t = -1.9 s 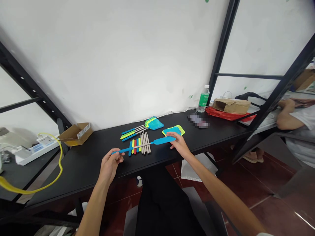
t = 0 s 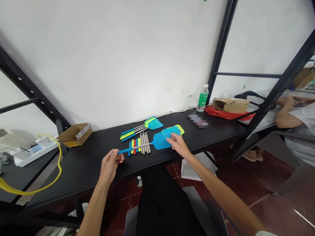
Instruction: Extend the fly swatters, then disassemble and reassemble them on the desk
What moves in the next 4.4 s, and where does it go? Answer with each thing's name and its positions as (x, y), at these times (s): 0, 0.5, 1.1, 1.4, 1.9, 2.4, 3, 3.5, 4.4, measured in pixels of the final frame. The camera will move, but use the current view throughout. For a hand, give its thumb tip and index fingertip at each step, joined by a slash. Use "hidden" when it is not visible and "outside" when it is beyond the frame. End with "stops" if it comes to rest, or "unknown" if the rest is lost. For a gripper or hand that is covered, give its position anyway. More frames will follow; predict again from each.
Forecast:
left hand: (118, 150)/(120, 155) (116, 150)/(117, 160) (120, 151)/(121, 153) (130, 157)/(130, 153) (128, 155)/(128, 152) (132, 156)/(131, 154) (132, 157)/(132, 155) (130, 155)/(131, 159) (128, 150)/(127, 149)
right hand: (167, 138)/(171, 142) (169, 138)/(166, 132) (169, 137)/(168, 137) (169, 136)/(167, 134) (174, 131)/(166, 134) (174, 131)/(168, 132) (174, 130)/(169, 132) (176, 129)/(169, 129) (173, 131)/(168, 129)

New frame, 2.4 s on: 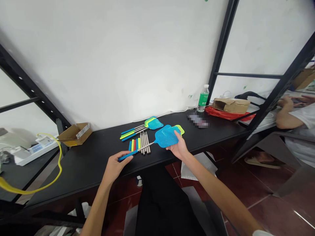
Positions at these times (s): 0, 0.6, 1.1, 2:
blue fly swatter: (150, 144) (150, 144) (147, 142) (146, 139)
left hand: (132, 156)/(131, 154) (132, 157)/(132, 155) (130, 155)/(130, 159) (128, 150)/(127, 149)

